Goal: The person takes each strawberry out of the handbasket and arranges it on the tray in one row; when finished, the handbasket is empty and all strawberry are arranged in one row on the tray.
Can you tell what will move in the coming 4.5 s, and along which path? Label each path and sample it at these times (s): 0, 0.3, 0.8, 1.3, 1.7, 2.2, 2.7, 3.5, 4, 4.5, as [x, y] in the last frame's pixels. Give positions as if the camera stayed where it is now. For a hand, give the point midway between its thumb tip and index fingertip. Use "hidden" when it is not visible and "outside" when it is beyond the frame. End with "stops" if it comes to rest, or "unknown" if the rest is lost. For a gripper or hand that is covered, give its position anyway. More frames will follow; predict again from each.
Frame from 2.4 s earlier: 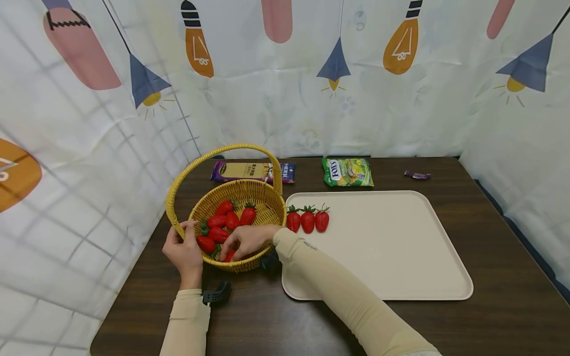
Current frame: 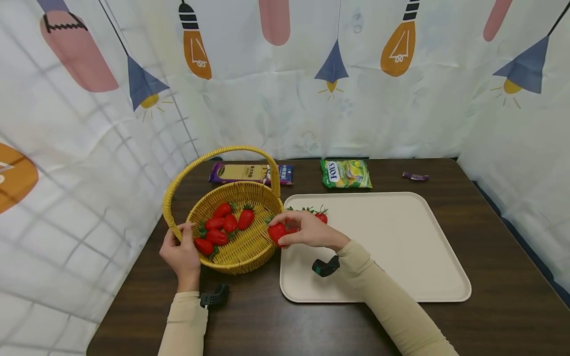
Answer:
red strawberry: [277, 232] [296, 221] [320, 210] [342, 209] [340, 217] [337, 222] stops
right hand: [265, 236] [287, 222] [310, 210] [334, 204] [332, 212] [330, 217] [328, 217] [338, 202] [303, 199] [258, 198]

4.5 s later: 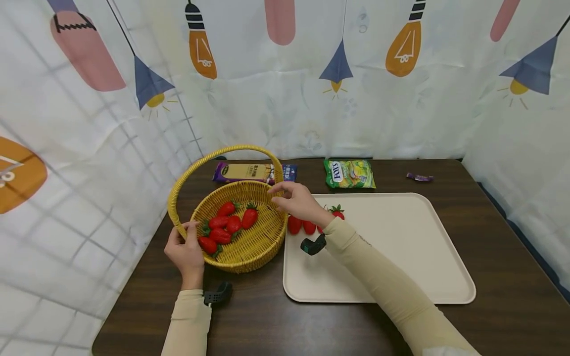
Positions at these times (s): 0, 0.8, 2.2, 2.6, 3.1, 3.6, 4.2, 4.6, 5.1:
red strawberry: [249, 218] [249, 218] [248, 223] [248, 234] [246, 246] [245, 255] stops
right hand: [262, 197] [236, 198] [233, 214] [230, 227] [229, 241] [233, 252] [233, 252] [231, 244] [233, 254]

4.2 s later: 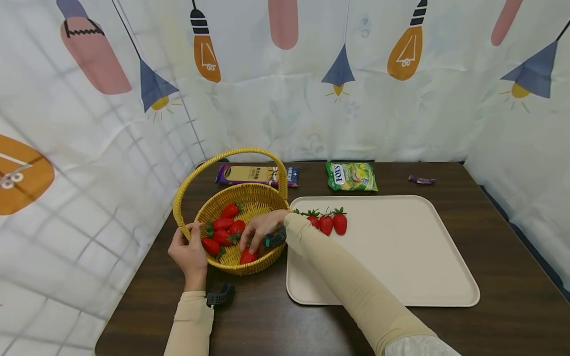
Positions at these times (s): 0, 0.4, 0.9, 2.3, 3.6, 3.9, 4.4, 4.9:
red strawberry: [248, 256] [248, 252] [250, 256] [254, 233] [297, 213] [316, 210] [343, 205] [361, 209]
right hand: [236, 253] [234, 246] [236, 255] [242, 233] [290, 213] [309, 209] [337, 204] [355, 206]

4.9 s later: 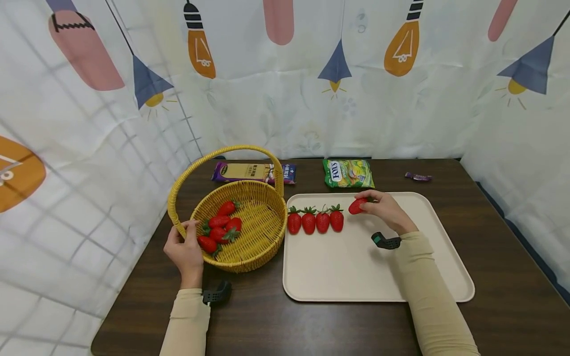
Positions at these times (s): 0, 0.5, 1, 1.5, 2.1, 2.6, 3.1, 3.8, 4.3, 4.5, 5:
red strawberry: [358, 206] [359, 216] [354, 219] stops
right hand: [352, 203] [351, 211] [347, 215] [346, 215] [345, 215] [356, 203] [324, 205] [258, 212] [225, 229] [213, 229] [202, 236]

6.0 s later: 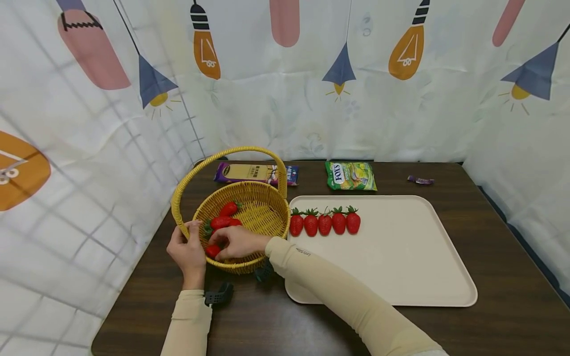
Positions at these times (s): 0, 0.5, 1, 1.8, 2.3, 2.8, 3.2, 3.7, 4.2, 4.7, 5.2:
red strawberry: [213, 251] [214, 252] [223, 245] [229, 234] [242, 235] [263, 232] [287, 219] [310, 215] [339, 209] [363, 204] [376, 210]
right hand: [202, 255] [200, 257] [206, 253] [209, 241] [225, 242] [245, 234] [271, 221] [296, 217] [324, 211] [352, 203] [365, 208]

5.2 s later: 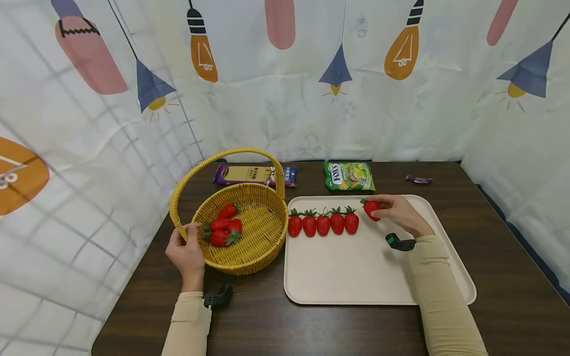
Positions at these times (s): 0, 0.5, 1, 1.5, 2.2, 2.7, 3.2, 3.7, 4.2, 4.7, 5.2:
red strawberry: [372, 210] [373, 217] [370, 220] [367, 220] stops
right hand: [363, 207] [363, 214] [363, 217] [362, 219] [363, 214] [359, 199] [318, 204] [277, 205] [246, 211] [230, 218] [217, 219]

